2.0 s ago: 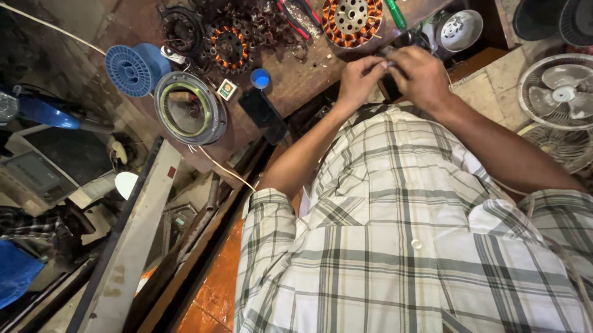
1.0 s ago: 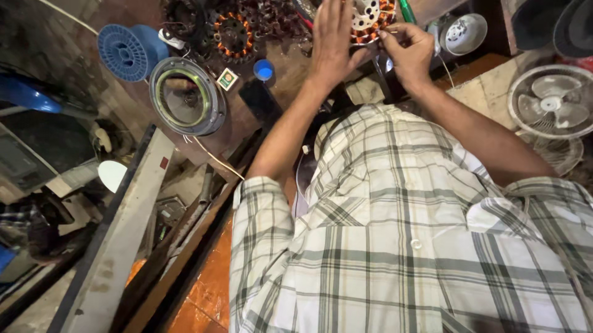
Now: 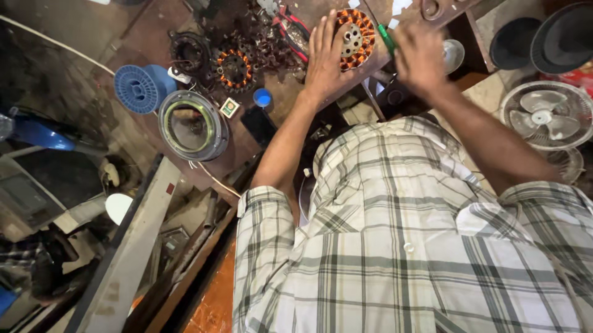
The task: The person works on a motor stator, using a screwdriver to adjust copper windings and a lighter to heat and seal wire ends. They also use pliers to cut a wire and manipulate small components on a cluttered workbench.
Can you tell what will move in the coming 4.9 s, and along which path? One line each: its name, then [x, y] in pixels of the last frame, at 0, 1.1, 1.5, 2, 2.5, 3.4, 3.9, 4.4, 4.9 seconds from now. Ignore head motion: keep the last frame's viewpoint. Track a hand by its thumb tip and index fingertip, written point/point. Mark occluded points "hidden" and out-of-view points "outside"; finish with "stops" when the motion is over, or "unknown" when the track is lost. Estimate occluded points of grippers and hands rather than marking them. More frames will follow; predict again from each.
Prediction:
small white insulation paper piece: [393, 23] [385, 74] [379, 63] [368, 55] hidden hidden hidden hidden hidden
left hand: [367, 66]/[351, 8] [381, 72]/[370, 61] [352, 59]/[350, 56] [380, 77]/[381, 73] [365, 66]/[342, 17] [359, 71]/[340, 19] [382, 85]/[377, 79] [379, 74]/[366, 60] [360, 63]/[358, 57]
right hand: [387, 58]/[387, 30] [388, 78]/[389, 71] [379, 62]/[379, 58] [370, 57]/[371, 51] [372, 51]/[372, 43] [391, 41]/[394, 12] [396, 78]/[390, 67] [389, 75]/[390, 67] [369, 65]/[370, 57]

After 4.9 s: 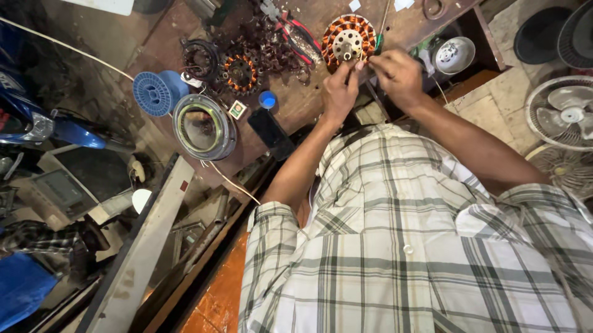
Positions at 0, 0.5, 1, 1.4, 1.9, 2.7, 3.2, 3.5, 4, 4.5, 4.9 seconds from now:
copper-wound motor stator with metal hub: [348, 43] [350, 44] [352, 42] [355, 40] [353, 40] [353, 39] [349, 41] [349, 41] [350, 38] [353, 38] [360, 38]
small white insulation paper piece: hidden hidden hidden hidden hidden [405, 29] [397, 54] [384, 87] [385, 52] [372, 56] hidden
left hand: [363, 63]/[361, 58] [371, 64]/[367, 58] [366, 80]/[331, 42] [365, 67]/[353, 24] [372, 68]/[346, 26] [368, 59]/[348, 23] [375, 83]/[370, 76] [382, 77]/[383, 77] [365, 53]/[357, 52] [376, 64]/[375, 54] [370, 66]/[350, 16]
right hand: [373, 65]/[374, 57] [372, 69]/[373, 57] [379, 59]/[379, 52] [379, 63]/[376, 51] [405, 32]/[404, 7] [407, 62]/[408, 36] [403, 51]/[400, 44] [385, 95]/[381, 77] [388, 51]/[385, 48] [373, 51]/[370, 44] [381, 47]/[380, 40]

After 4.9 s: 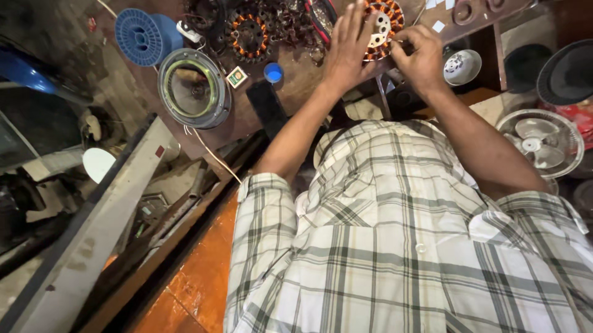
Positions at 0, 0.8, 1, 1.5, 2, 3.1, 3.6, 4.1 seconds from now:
wooden drawer: [449, 79] [449, 79] [449, 79] [449, 79] [449, 79] [449, 79] [449, 79] [438, 88]
left hand: [382, 60]/[377, 2] [387, 57]/[386, 4] [386, 55]/[385, 3] [385, 58]/[383, 5] [381, 66]/[368, 12] [388, 56]/[395, 41] [373, 88]/[365, 62] [258, 87]/[240, 59]
right hand: [396, 44]/[397, 36] [393, 64]/[391, 38] [395, 65]/[390, 37] [394, 70]/[388, 40] [379, 71]/[389, 39] [389, 59]/[390, 48] [434, 74]/[438, 62] [429, 124]/[430, 114]

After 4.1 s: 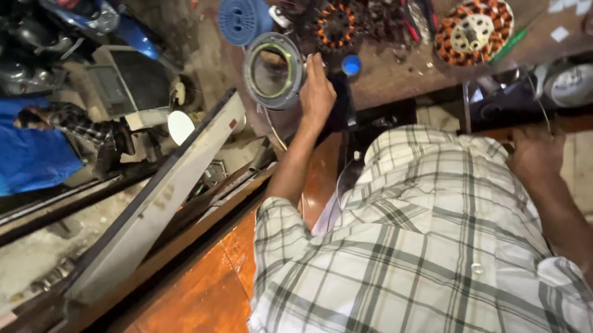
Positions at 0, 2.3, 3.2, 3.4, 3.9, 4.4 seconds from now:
small matchbox: [310, 67] hidden hidden hidden [419, 50] [428, 65]
left hand: [330, 76]/[319, 47] [282, 284]/[265, 310] [391, 165]/[388, 160] [434, 92]/[439, 80] outside outside
right hand: [511, 146]/[515, 134] [480, 38]/[480, 21] [487, 80]/[474, 60] [466, 98]/[441, 74] [432, 50]/[420, 28] [442, 65]/[428, 42]

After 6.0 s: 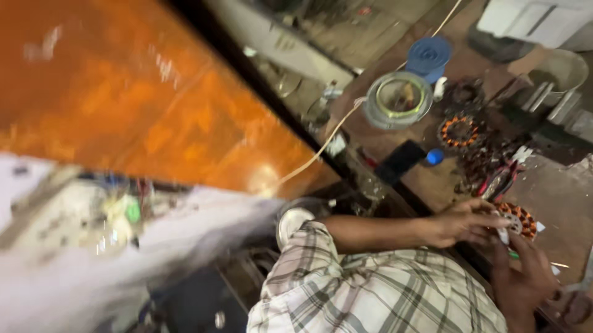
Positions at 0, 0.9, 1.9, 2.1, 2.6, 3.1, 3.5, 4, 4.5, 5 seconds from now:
copper-wound motor stator with metal hub: [512, 223] [512, 223] [512, 223] [512, 223] [512, 223] [512, 223] [512, 223] [512, 223] [501, 221] [501, 221]
small matchbox: [502, 233] [498, 230] [472, 243] [480, 245] [487, 216] [480, 236] [463, 195] [453, 183] stops
wooden matchstick: hidden hidden [491, 260] [496, 263] [509, 268] [486, 245] [481, 257] [465, 251] [467, 252] [470, 250]
left hand: [500, 220]/[501, 215] [502, 224]/[500, 219] [472, 236]/[470, 230] [475, 245]/[480, 235] [477, 223]/[494, 223] [471, 235]/[486, 231] [460, 198]/[466, 192] [465, 232]/[477, 232] [484, 235]/[500, 245] [484, 237]/[498, 245]
right hand: [497, 245]/[511, 239] [500, 250]/[505, 251] [483, 266]/[492, 270] [486, 260]/[502, 252] [507, 267]/[516, 262] [492, 261]/[499, 250] [491, 264]/[492, 260] [478, 258]/[479, 252] stops

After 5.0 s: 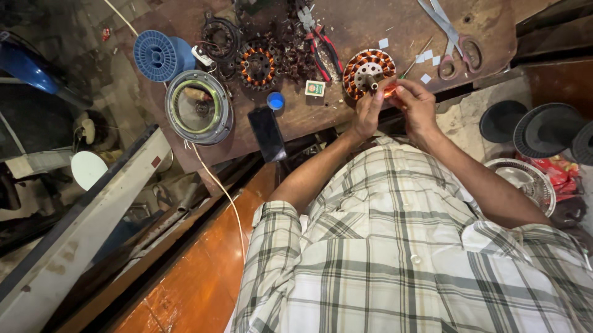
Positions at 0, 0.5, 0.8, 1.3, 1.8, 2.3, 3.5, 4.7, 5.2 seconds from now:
wooden matchstick: [390, 93] [389, 95] [389, 95] [389, 95] [389, 96] [384, 99] [402, 75] stops
left hand: [379, 89]/[394, 74] [378, 88]/[394, 73] [378, 88]/[392, 74] [378, 89]/[392, 73] [377, 88]/[391, 72] [377, 87]/[392, 71] [366, 100]/[375, 81] stops
right hand: [400, 87]/[396, 81] [398, 89]/[395, 83] [398, 88]/[394, 83] [400, 89]/[393, 83] [402, 92]/[398, 87] [396, 99]/[393, 94] [412, 70]/[412, 65] stops

